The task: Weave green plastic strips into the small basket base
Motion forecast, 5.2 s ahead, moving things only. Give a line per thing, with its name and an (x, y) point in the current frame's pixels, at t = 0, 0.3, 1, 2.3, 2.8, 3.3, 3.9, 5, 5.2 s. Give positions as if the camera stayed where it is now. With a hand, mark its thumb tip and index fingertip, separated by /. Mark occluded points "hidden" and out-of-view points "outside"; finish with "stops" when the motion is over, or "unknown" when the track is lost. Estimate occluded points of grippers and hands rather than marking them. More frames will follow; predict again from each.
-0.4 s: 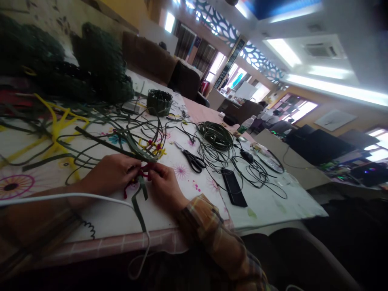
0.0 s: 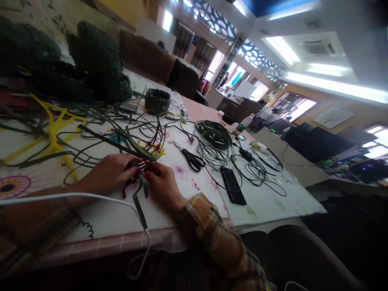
left hand: (139, 168)/(141, 167) (140, 171)/(145, 171) (139, 163)/(146, 159) (145, 161)/(141, 164) (146, 165)/(144, 169) (151, 171)/(151, 171) (146, 167)/(147, 163) unknown
right hand: (145, 174)/(142, 174) (146, 174)/(142, 175) (153, 168)/(153, 172) (156, 161)/(153, 164) (141, 171)/(139, 169) (145, 160)/(158, 169) (150, 167)/(158, 164) (148, 169)/(151, 173) (151, 165)/(158, 170)

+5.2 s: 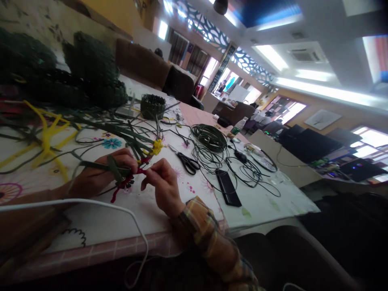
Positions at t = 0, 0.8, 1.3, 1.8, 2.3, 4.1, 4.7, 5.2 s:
woven green strip basket base with red and yellow ties: (140, 161) (142, 160) (143, 158) (143, 158) (141, 156) (139, 155) (136, 152) (139, 156)
left hand: (131, 164)/(132, 176) (132, 167)/(134, 173) (132, 169)/(136, 169) (136, 169)/(135, 168) (136, 168)/(138, 164) unknown
right hand: (144, 170)/(152, 174) (135, 178)/(143, 187) (138, 171)/(140, 178) (146, 166)/(144, 177) (141, 171)/(141, 182) (137, 167)/(142, 174) (145, 164)/(139, 162) (134, 166)/(141, 175)

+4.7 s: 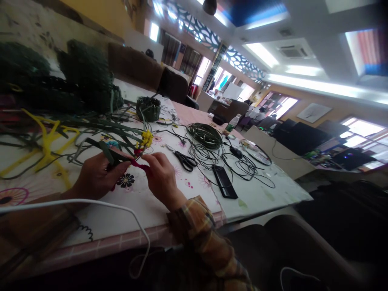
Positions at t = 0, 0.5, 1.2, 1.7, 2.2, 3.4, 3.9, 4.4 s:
woven green strip basket base with red and yellow ties: (135, 152) (138, 155) (136, 152) (134, 161) (126, 165) (121, 167) stops
left hand: (129, 162)/(130, 158) (130, 168)/(135, 166) (129, 164)/(129, 161) (128, 172)/(134, 170) (112, 171)/(121, 177) unknown
right hand: (144, 163)/(138, 161) (133, 164)/(140, 173) (132, 166)/(131, 172) (154, 160)/(153, 163) (152, 171)/(150, 165) (139, 172)/(139, 170) stops

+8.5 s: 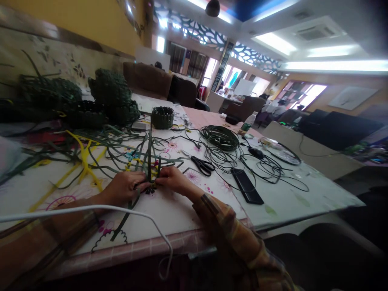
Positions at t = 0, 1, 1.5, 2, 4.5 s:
right hand: (155, 181)/(163, 183) (157, 179)/(162, 176) (150, 186)/(155, 191) (148, 200)/(148, 201) (149, 192)/(158, 191)

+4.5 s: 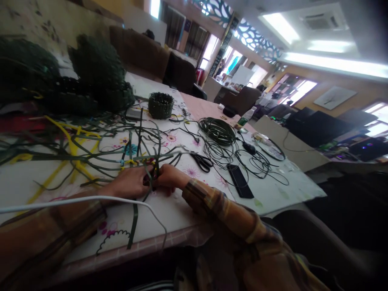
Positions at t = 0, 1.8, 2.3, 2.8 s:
left hand: (148, 186)/(150, 179) (164, 169)/(152, 173) (157, 175)/(152, 178) unknown
right hand: (149, 189)/(158, 188) (157, 178)/(157, 181) (155, 179)/(155, 180) (153, 180)/(156, 185)

